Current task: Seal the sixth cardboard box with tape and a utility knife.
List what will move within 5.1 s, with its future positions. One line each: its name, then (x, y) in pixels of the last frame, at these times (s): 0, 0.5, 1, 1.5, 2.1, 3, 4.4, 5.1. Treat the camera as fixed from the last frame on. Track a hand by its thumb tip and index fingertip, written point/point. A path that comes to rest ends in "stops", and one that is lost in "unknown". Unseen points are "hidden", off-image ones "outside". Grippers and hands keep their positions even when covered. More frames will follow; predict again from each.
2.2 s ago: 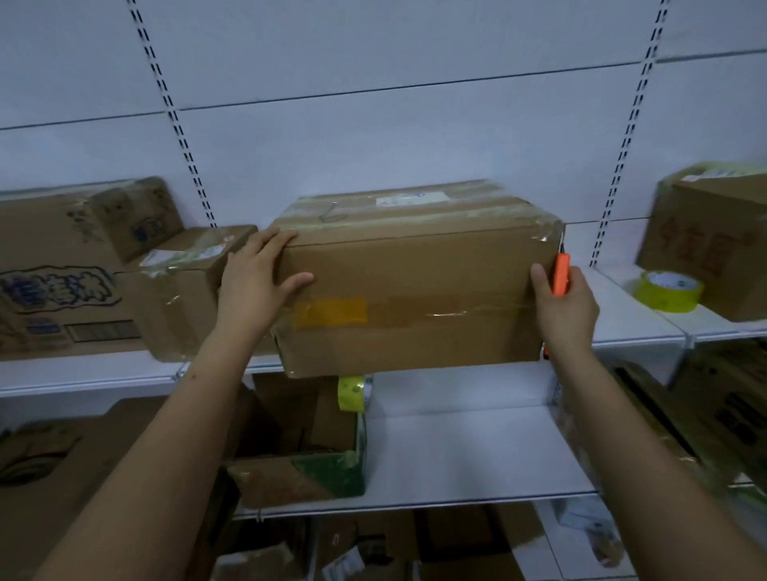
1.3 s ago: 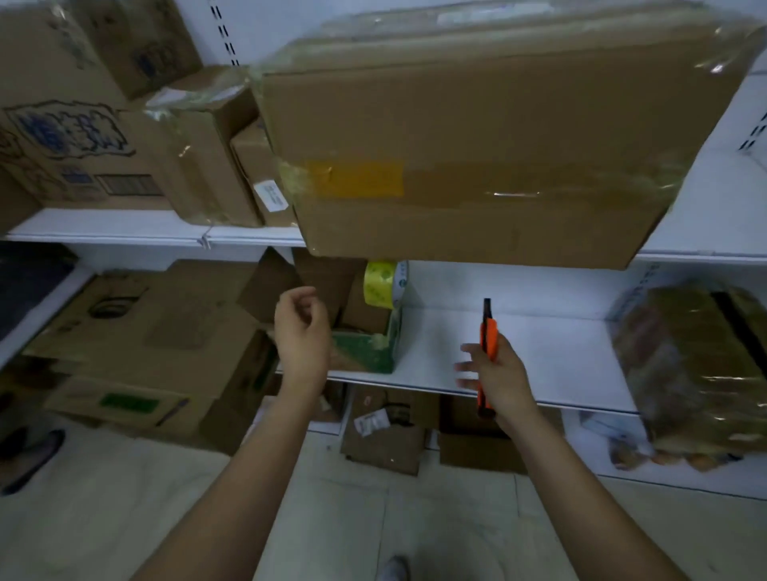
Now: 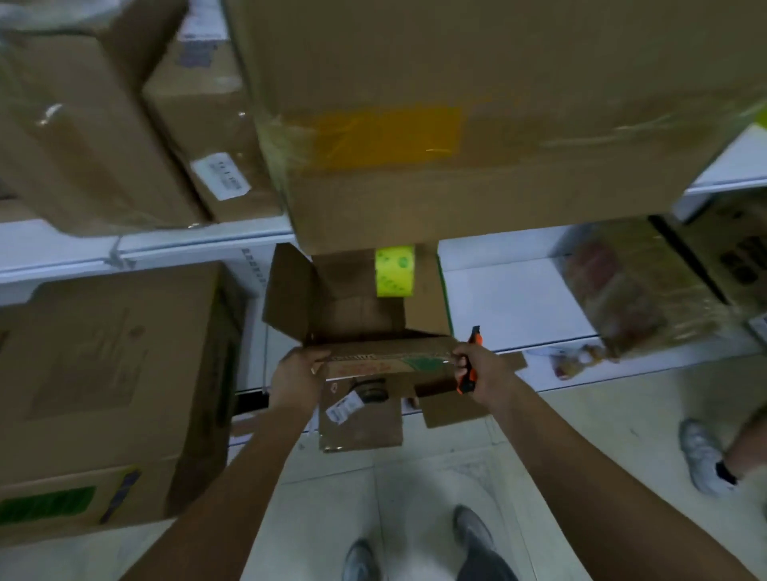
large brown cardboard box with orange tape patch: (491, 102) (491, 102) (491, 102) (522, 64) (528, 24) (487, 156) stops
small cardboard box with green print: (374, 317) (496, 292) (503, 315) (503, 315) (503, 315) (503, 315) (465, 293) (456, 342)
yellow-green tape roll: (394, 271) (394, 271) (402, 273) (416, 276) (406, 268) (388, 367) (638, 348) (546, 377)
orange utility knife: (471, 357) (602, 307) (474, 257) (487, 244) (499, 215) (478, 243) (680, 316) (588, 316)
left hand: (326, 359)/(328, 355) (397, 310)/(390, 313) (408, 241)/(381, 223) (405, 229)/(440, 246) (392, 236)/(404, 245) (397, 305)/(410, 319) (502, 343)/(511, 321) (388, 393)/(409, 380)
right hand: (453, 355)/(465, 353) (580, 305)/(587, 314) (472, 264)/(458, 241) (482, 255)/(462, 237) (488, 227)/(489, 229) (469, 252)/(468, 252) (648, 323)/(658, 328) (568, 332)/(575, 335)

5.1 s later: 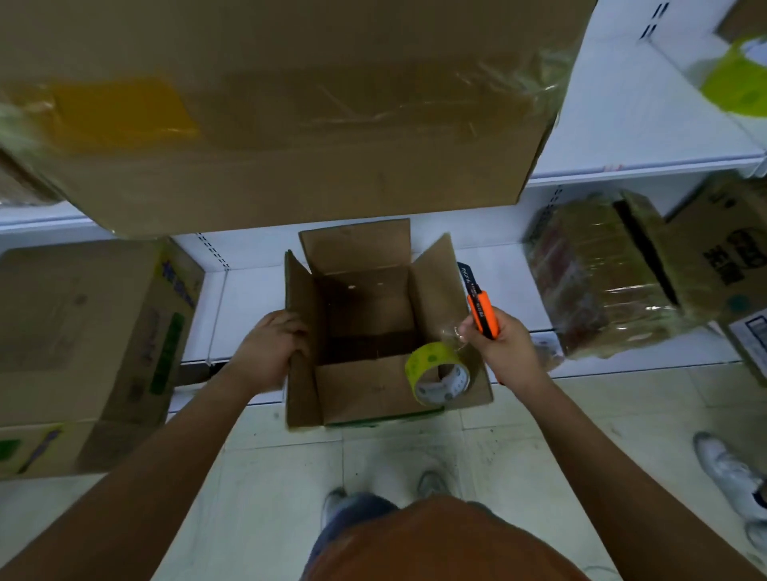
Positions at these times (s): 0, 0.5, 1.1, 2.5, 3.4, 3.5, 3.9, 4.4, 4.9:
small cardboard box with green print: (374, 329) (377, 363) (376, 361) (370, 351) (379, 332) (380, 335) (370, 346) (366, 333) (369, 331)
yellow-green tape roll: (436, 373) (445, 375) (494, 334) (424, 320) (399, 314) (390, 322) (376, 336) (369, 328) (374, 320)
orange utility knife: (482, 311) (476, 319) (554, 284) (457, 281) (425, 269) (419, 270) (391, 280) (366, 261) (365, 258)
left hand: (281, 377)/(302, 366) (328, 294)/(305, 240) (390, 387)/(363, 327) (321, 360)/(314, 340) (409, 355)/(366, 317) (405, 360)/(367, 322) (392, 373)/(378, 342) (369, 331)/(368, 350) (379, 329)/(376, 331)
right hand: (461, 327)/(464, 331) (456, 335)/(456, 334) (519, 293)/(523, 296) (435, 285)/(440, 283) (405, 287)/(410, 287) (400, 289)/(402, 287) (373, 296)/(375, 293) (358, 273)/(358, 272) (360, 269)/(361, 264)

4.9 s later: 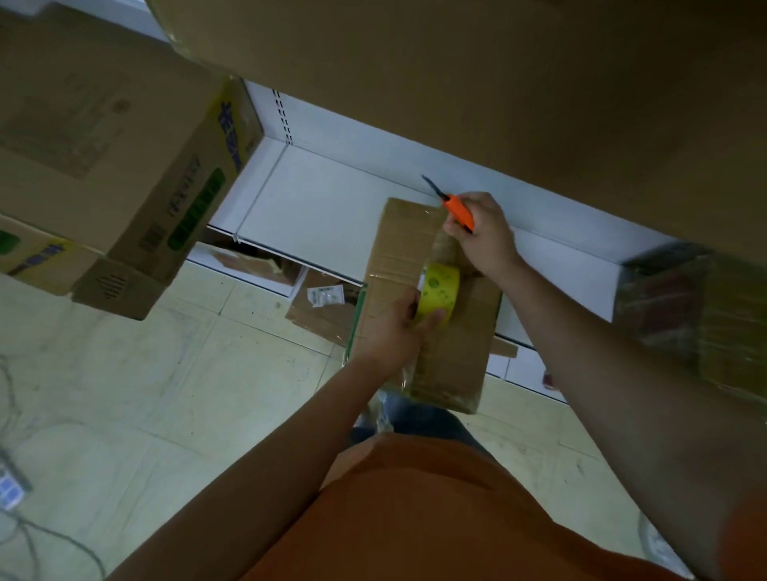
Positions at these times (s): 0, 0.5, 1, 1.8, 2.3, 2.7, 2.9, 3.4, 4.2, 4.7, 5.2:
small cardboard box with green print: (429, 305) (425, 322) (424, 323) (423, 319) (425, 304) (422, 318) (424, 310) (407, 266) (409, 263) (407, 264) (415, 255)
yellow-green tape roll: (437, 292) (443, 284) (431, 275) (422, 323) (428, 372) (421, 394) (423, 386) (418, 326) (351, 397) (352, 389) (376, 359)
orange utility knife: (459, 212) (460, 203) (443, 205) (446, 228) (450, 206) (445, 245) (446, 237) (449, 202) (449, 200) (448, 201) (430, 232)
left hand: (442, 309)/(438, 310) (447, 307)/(449, 307) (436, 291)/(439, 288) (428, 324)/(427, 335) (436, 338)/(427, 367) (434, 360)/(423, 384) (426, 343)/(421, 375) (426, 299)/(410, 327) (368, 360)/(342, 381) (366, 357)/(340, 379) (385, 336)/(382, 355)
right hand: (447, 223)/(449, 217) (449, 213)/(452, 213) (439, 216)/(444, 219) (446, 237)/(445, 229) (436, 211)/(457, 220) (420, 262)/(447, 218) (421, 251)/(446, 214) (428, 205)/(454, 185) (425, 203)/(451, 178) (426, 203)/(452, 176) (429, 244)/(440, 202)

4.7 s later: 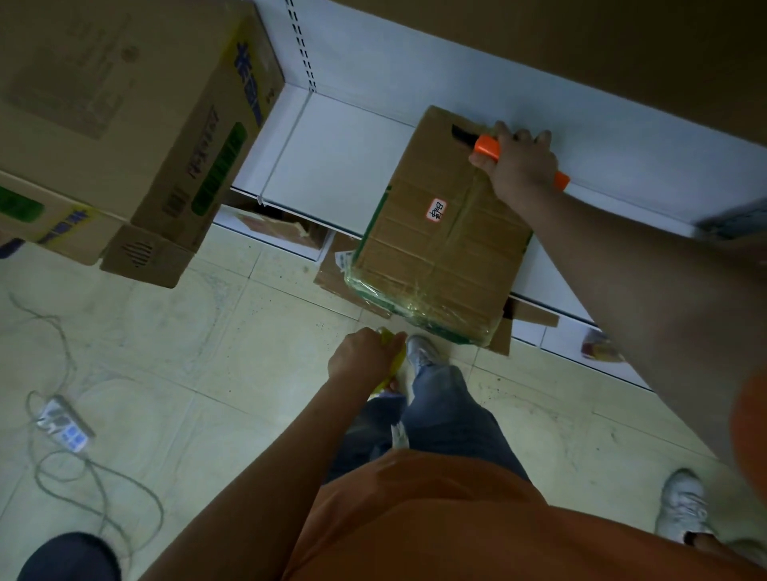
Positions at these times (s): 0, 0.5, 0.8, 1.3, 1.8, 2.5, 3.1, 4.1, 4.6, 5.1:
small cardboard box with green print: (446, 228) (457, 218) (467, 208) (476, 178) (476, 178) (476, 181) (464, 194) stops
yellow-green tape roll: (387, 363) (413, 333) (428, 330) (436, 294) (439, 295) (432, 319) (413, 335) (443, 348) (420, 348) (405, 350)
orange utility knife: (497, 152) (475, 188) (461, 210) (532, 200) (590, 232) (511, 217) (542, 330) (584, 281) (624, 276) (624, 276)
left hand: (402, 331)/(375, 352) (423, 308)/(420, 328) (440, 306)/(433, 323) (445, 283)/(439, 283) (443, 279)/(432, 274) (441, 297)/(440, 295) (428, 320)/(423, 316) (458, 325)/(457, 331) (440, 321)/(437, 331) (425, 315)/(425, 329)
right hand: (472, 155)/(503, 122) (474, 204)/(490, 154) (468, 226)/(477, 183) (533, 211)/(544, 192) (568, 233)/(587, 225) (501, 220)/(528, 188) (543, 328)/(540, 309) (568, 285)/(581, 278) (463, 265)/(471, 225) (454, 253)/(464, 223)

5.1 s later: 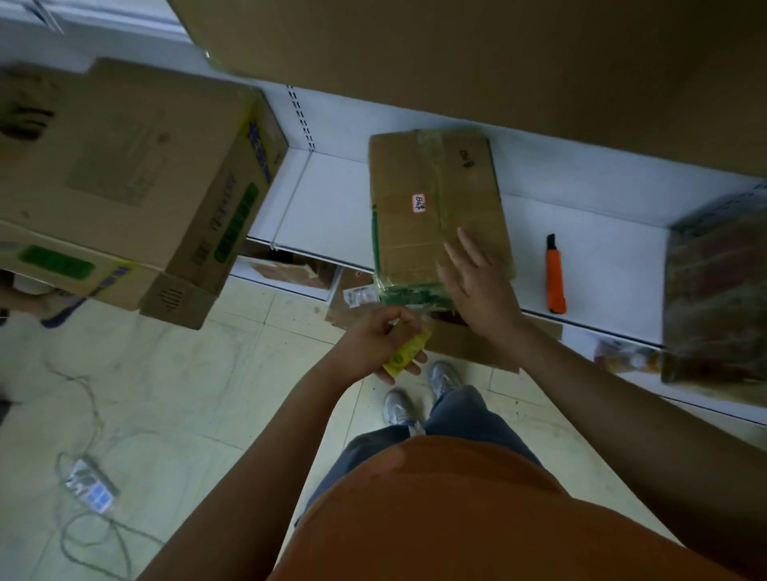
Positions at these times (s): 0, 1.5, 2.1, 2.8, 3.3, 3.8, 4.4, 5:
small cardboard box with green print: (439, 216) (439, 220) (439, 220) (439, 220) (447, 220) (453, 219) (463, 204) (463, 204)
yellow-green tape roll: (405, 351) (407, 304) (342, 295) (356, 295) (400, 324) (420, 327) (482, 316) (481, 315)
orange utility knife: (554, 276) (554, 276) (554, 276) (554, 276) (554, 276) (554, 276) (584, 266) (592, 263)
left hand: (419, 318)/(421, 331) (438, 307)/(442, 261) (361, 300)/(340, 292) (384, 291)/(370, 284) (430, 310)/(417, 315) (446, 309)/(434, 320) (491, 306)/(475, 300) (494, 302)/(466, 274)
right hand: (440, 265)/(448, 241) (470, 254)/(467, 253) (555, 280)/(547, 275) (517, 272)/(552, 249) unknown

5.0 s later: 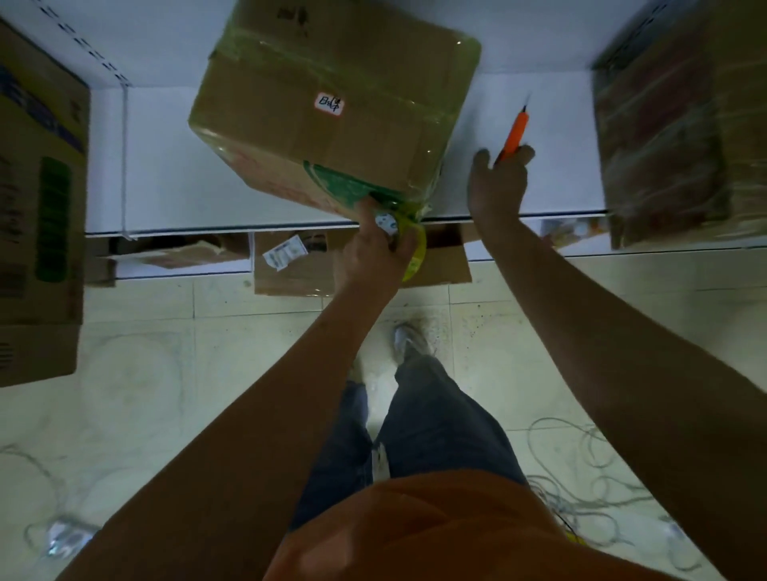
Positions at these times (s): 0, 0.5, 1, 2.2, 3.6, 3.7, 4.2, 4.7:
small cardboard box with green print: (336, 105) (328, 105) (325, 107) (318, 129) (335, 88) (336, 87) (334, 85) (324, 114)
yellow-green tape roll: (401, 246) (398, 266) (386, 279) (344, 308) (242, 272) (242, 273) (193, 281) (163, 332)
orange utility knife: (514, 135) (417, 84) (413, 99) (324, 219) (426, 103) (426, 98) (77, 108) (11, 263)
left hand: (412, 225)/(369, 200) (406, 238)/(405, 234) (398, 248)/(398, 249) (357, 274)/(359, 278) (245, 229)/(254, 235) (245, 230)/(253, 237) (195, 235)/(205, 243) (162, 291)/(173, 300)
right hand: (488, 147)/(517, 145) (410, 121)/(464, 86) (424, 114)/(457, 71) (372, 212)/(408, 161) (462, 134)/(466, 136) (456, 129)/(458, 131) (261, 110)/(267, 90) (230, 215)/(244, 152)

